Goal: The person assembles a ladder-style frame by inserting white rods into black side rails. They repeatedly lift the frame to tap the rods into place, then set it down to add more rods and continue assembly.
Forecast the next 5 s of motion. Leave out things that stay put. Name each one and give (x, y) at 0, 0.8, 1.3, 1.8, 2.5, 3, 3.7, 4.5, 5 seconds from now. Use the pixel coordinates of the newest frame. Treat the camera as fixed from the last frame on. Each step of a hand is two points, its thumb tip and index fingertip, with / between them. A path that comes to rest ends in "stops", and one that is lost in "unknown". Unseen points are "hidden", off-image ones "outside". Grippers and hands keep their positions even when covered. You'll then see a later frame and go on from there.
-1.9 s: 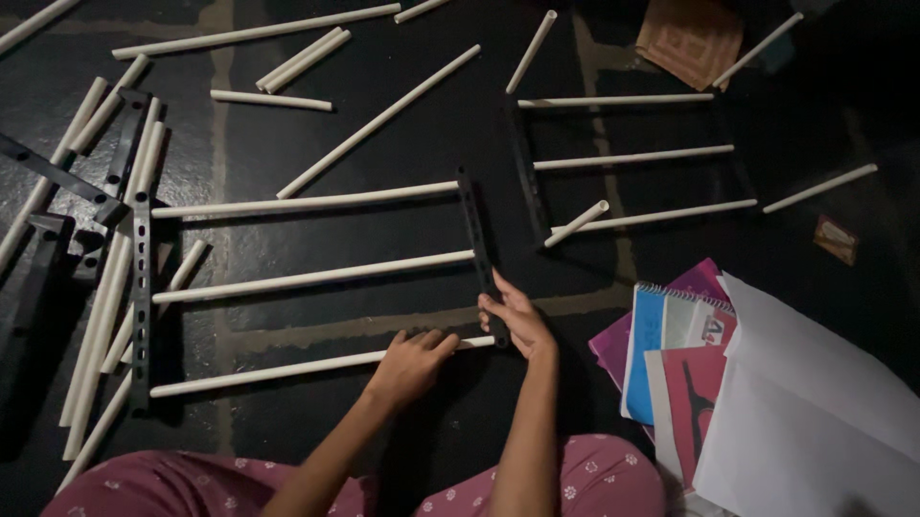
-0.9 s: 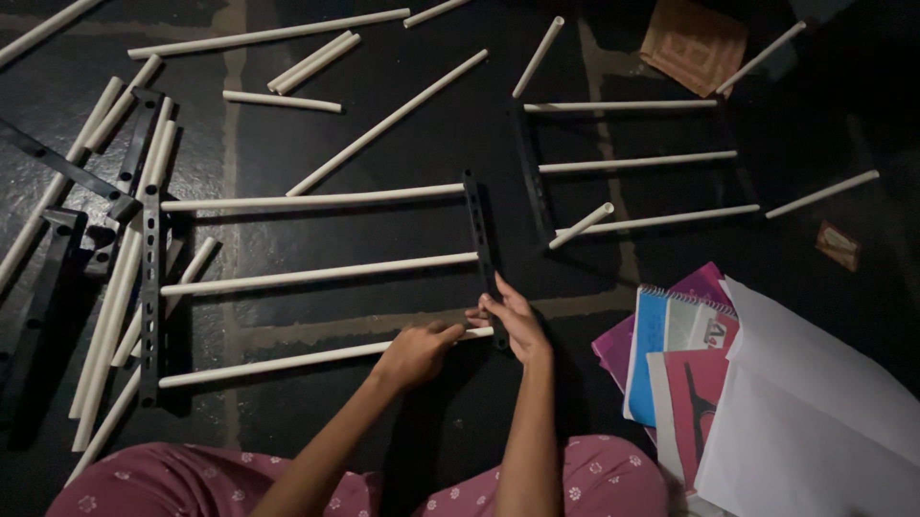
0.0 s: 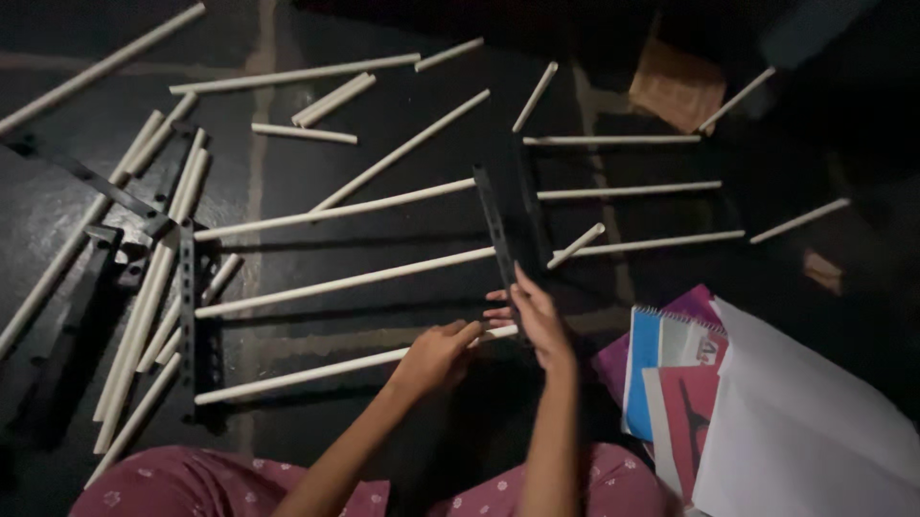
ladder frame of three white rods and black rails: (349, 281) (399, 286) (373, 308) (388, 270) (390, 263) (390, 265) (398, 275) (380, 273) (388, 272)
left hand: (464, 357)/(478, 334) (593, 264)/(596, 220) (419, 69)/(385, 60) (447, 23)/(407, 86) (448, 16)/(412, 64) outside/(259, 21) outside/(282, 50) outside outside
right hand: (513, 287)/(514, 262) (518, 197)/(505, 148) (496, 151)/(504, 157) outside (541, 16)/(537, 101) (526, 33)/(537, 68) outside (336, 24)/outside (341, 8)/outside

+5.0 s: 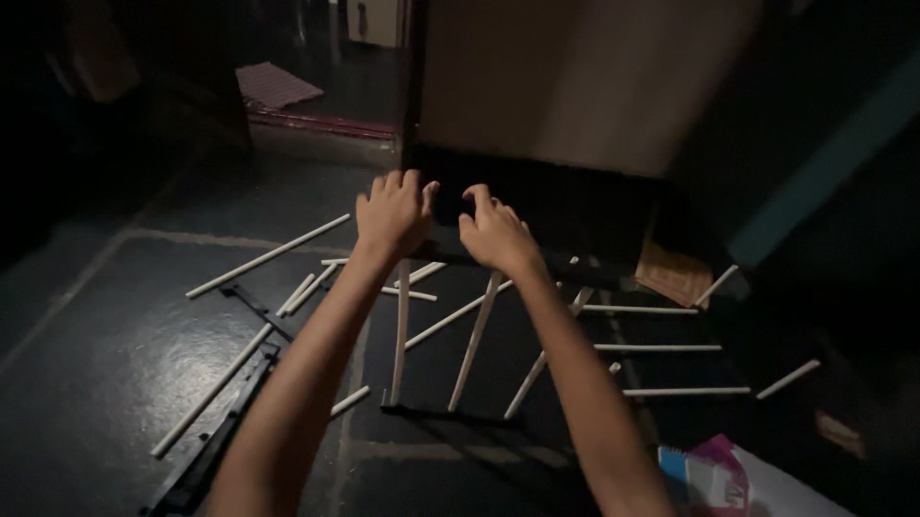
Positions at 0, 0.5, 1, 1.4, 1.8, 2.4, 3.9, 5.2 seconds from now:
ladder frame of three white rods and black rails: (476, 333) (476, 335) (476, 332) (471, 335) (474, 334) (478, 334) (468, 347) (469, 352)
left hand: (432, 188)/(414, 184) (428, 185)/(411, 192) (424, 187)/(407, 197) (421, 184)/(406, 196) (421, 185)/(406, 198) (424, 189)/(411, 201) (509, 257)/(484, 268) (433, 146)/(429, 113)
right hand: (465, 215)/(473, 192) (473, 190)/(481, 186) (469, 183)/(477, 186) (561, 203)/(567, 219) (549, 208)/(558, 240) (452, 226)/(466, 220) (654, 183)/(642, 193) (505, 236)/(506, 223)

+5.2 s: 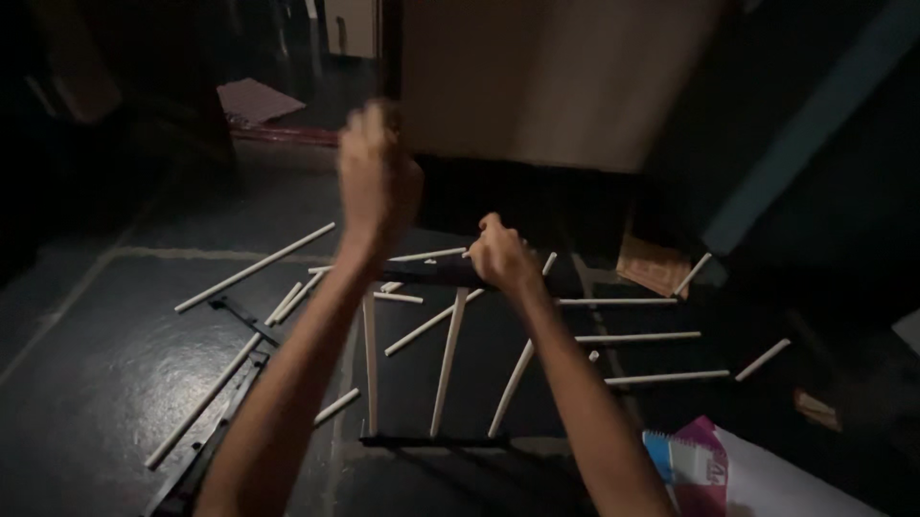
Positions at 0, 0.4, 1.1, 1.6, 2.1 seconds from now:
left hand: (399, 150)/(392, 118) (404, 225)/(395, 201) (406, 211)/(392, 209) (407, 202)/(391, 210) (442, 322)/(427, 290)
right hand: (480, 235)/(482, 223) (478, 200)/(480, 189) (529, 175)/(528, 173) (543, 203)/(540, 195) (640, 272)/(617, 263)

